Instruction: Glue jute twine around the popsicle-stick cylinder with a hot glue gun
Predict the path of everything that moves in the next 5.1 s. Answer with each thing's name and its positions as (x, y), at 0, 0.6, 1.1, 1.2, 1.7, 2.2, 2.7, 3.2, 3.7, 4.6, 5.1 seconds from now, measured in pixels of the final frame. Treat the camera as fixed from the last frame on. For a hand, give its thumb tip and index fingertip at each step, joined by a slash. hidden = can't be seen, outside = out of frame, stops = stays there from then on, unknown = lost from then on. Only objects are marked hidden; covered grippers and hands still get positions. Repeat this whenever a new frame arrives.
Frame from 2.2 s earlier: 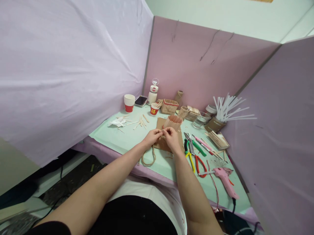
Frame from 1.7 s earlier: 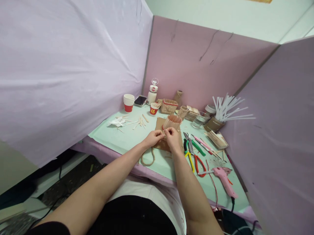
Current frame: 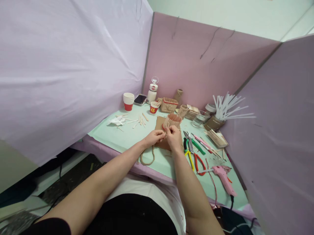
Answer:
left hand: (167, 134)/(162, 139) (160, 125)/(160, 130) (162, 127)/(160, 132) (162, 127)/(159, 133) (162, 127)/(161, 128) (162, 129)/(162, 129) (161, 128)/(161, 127) (160, 129)/(161, 128) (159, 129)/(160, 128) (159, 131)/(160, 126) (159, 133)/(162, 127)
right hand: (166, 127)/(168, 133) (163, 127)/(160, 129) (163, 128)/(162, 129) (161, 129)/(160, 129) (162, 129)/(160, 130) (166, 130)/(165, 133) (166, 128)/(165, 127) (162, 130)/(159, 127) (160, 133)/(158, 125) (163, 129)/(160, 128) (163, 129)/(160, 130)

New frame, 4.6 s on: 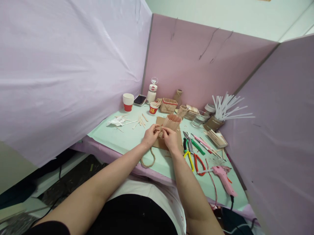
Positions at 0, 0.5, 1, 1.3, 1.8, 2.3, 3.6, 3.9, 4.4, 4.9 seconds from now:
left hand: (159, 131)/(160, 127) (159, 133)/(162, 128) (160, 133)/(162, 132) (161, 132)/(161, 132) (162, 129)/(160, 130) (164, 134)/(162, 137) (162, 131)/(163, 132) (162, 131)/(164, 132) (165, 135)/(167, 136) (163, 131)/(163, 133)
right hand: (163, 129)/(160, 128) (162, 130)/(159, 130) (162, 130)/(161, 133) (161, 129)/(161, 133) (161, 129)/(162, 130) (167, 128)/(167, 130) (172, 123)/(168, 126) (170, 123)/(165, 129) (169, 126)/(168, 130) (171, 125)/(171, 128)

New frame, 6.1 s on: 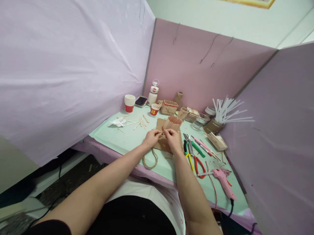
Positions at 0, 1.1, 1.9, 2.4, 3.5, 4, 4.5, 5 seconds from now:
left hand: (161, 134)/(163, 135) (163, 132)/(163, 133) (161, 132)/(162, 132) (163, 131)/(161, 134) (168, 138)/(167, 142) (166, 133)/(167, 135) (166, 134)/(167, 138) (167, 135)/(166, 140)
right hand: (165, 130)/(163, 133) (165, 129)/(163, 132) (164, 131)/(163, 132) (163, 131)/(162, 132) (174, 128)/(173, 131) (178, 124)/(173, 128) (164, 130)/(163, 137) (168, 129)/(169, 135)

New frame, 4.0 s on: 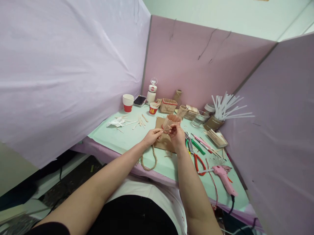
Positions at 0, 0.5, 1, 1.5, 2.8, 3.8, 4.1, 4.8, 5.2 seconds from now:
left hand: (165, 131)/(166, 134) (165, 132)/(166, 136) (166, 134)/(165, 138) (166, 134)/(165, 138) (163, 132)/(165, 133) (163, 131)/(164, 133) (163, 130)/(161, 131) stops
right hand: (176, 122)/(172, 126) (163, 129)/(162, 135) (167, 127)/(168, 133) (171, 129)/(171, 130) (166, 127)/(167, 130) (164, 128)/(162, 130) (164, 128)/(162, 129) (163, 128)/(162, 129) (162, 130)/(162, 130)

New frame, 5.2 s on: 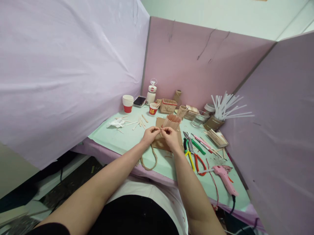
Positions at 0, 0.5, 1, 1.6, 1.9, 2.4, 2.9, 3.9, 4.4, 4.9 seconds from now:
length of jute twine: (149, 170) (149, 171) (149, 172) (149, 172) (148, 172) (148, 172) (149, 173) (148, 173) (169, 125) (173, 124)
left hand: (161, 131)/(160, 131) (162, 130)/(161, 131) (166, 136)/(163, 139) (167, 138)/(164, 142) (166, 134)/(167, 135) (165, 133)/(167, 134) (167, 135)/(166, 140) (165, 131)/(164, 136) (149, 126)/(144, 131) (149, 122)/(144, 126)
right hand: (162, 130)/(161, 131) (162, 129)/(162, 130) (168, 128)/(169, 131) (171, 127)/(172, 130) (174, 124)/(172, 128) (166, 127)/(164, 129) (170, 127)/(169, 132) (165, 128)/(164, 130) (198, 120)/(193, 123) (204, 123)/(200, 127)

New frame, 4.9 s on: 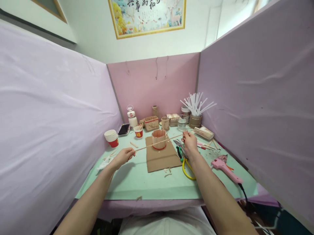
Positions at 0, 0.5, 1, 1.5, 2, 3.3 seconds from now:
length of jute twine: (159, 142) (157, 121) (168, 136) (159, 149) (161, 148) (162, 147)
left hand: (137, 150)/(134, 156) (142, 124)/(140, 127) (147, 138)/(147, 140) (158, 143)/(156, 145) (162, 143)/(158, 145) (161, 142)/(161, 143)
right hand: (183, 129)/(183, 134) (175, 116)/(176, 117) (176, 136)/(176, 136) (165, 145)/(166, 145) (164, 147)/(161, 145) (165, 147)/(161, 145)

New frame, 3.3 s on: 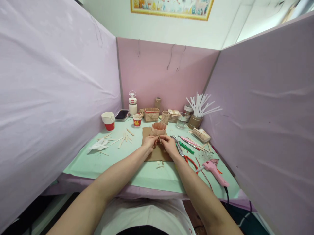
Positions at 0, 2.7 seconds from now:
length of jute twine: (158, 140) (152, 132)
left hand: (158, 134)/(158, 135) (141, 125)/(141, 127)
right hand: (162, 139)/(158, 137) (168, 120)/(169, 120)

